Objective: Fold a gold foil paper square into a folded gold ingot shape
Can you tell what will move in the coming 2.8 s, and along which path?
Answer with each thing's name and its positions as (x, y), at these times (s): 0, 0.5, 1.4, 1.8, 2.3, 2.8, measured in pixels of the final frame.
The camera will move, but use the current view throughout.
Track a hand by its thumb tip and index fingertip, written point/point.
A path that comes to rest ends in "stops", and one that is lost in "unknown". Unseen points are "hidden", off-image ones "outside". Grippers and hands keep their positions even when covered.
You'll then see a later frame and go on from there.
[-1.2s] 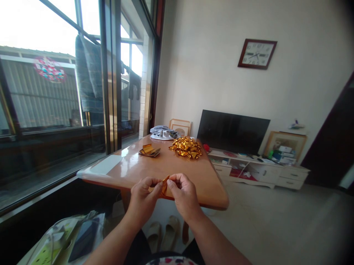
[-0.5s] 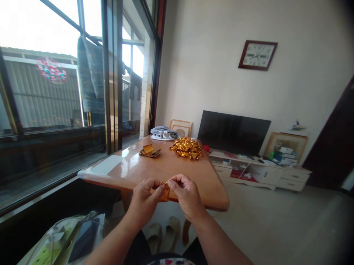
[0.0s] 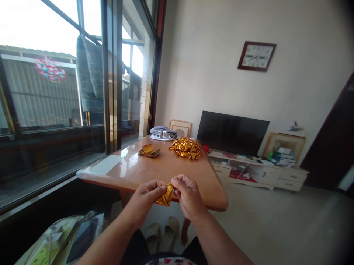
left hand: (167, 187)/(168, 192) (166, 188)/(168, 191) (162, 187)/(159, 186) (162, 188)/(160, 186) (159, 188)/(156, 183) (158, 187)/(155, 183)
right hand: (174, 180)/(174, 186) (174, 179)/(174, 188) (178, 177)/(179, 185) (172, 181)/(172, 190) (172, 181)/(172, 178) (166, 188)/(166, 182)

